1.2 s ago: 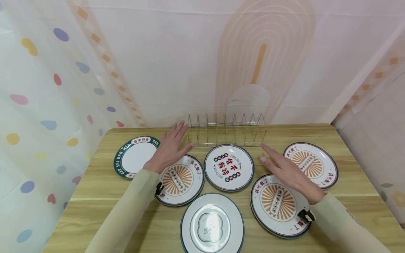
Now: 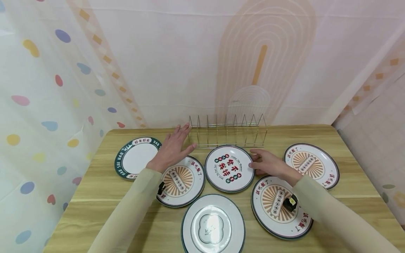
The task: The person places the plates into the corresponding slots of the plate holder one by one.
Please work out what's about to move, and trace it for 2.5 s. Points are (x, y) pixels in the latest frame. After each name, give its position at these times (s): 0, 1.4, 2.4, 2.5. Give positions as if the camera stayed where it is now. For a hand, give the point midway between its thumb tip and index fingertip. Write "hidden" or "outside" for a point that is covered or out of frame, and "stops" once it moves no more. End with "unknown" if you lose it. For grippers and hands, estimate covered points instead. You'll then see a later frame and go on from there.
white plate with red Chinese characters: (230, 169) (240, 167) (248, 157) (250, 156)
right hand: (239, 157) (250, 160) (259, 151) (261, 150)

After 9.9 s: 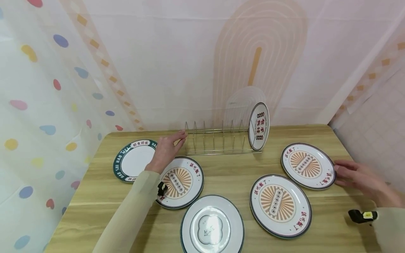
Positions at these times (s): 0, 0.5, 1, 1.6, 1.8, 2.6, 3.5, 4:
white plate with orange sunburst: (308, 166) (308, 166) (311, 164) (315, 163) (315, 161) (315, 150) (309, 138) hidden
right hand: (322, 164) (320, 166) (323, 169) (330, 166) (332, 164) (331, 153) (325, 144) unknown

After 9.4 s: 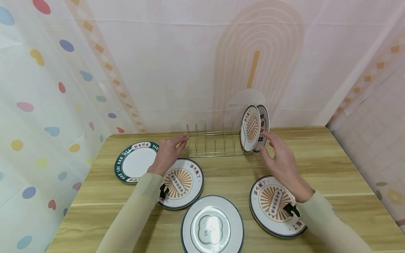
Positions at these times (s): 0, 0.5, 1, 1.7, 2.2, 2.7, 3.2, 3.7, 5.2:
white plate with orange sunburst: (278, 207) (278, 207) (278, 207) (278, 207) (278, 207) (279, 207) (279, 206) (278, 200) (267, 179)
right hand: (251, 139) (258, 150) (268, 159) (276, 170) (278, 177) (279, 184) (281, 188) (286, 185) (279, 169)

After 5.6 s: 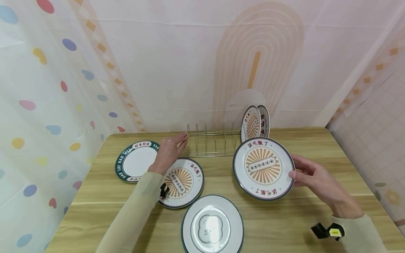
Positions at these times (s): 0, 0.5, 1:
white plate with orange sunburst: (264, 169) (263, 156) hidden
right hand: (277, 164) (275, 156) unknown

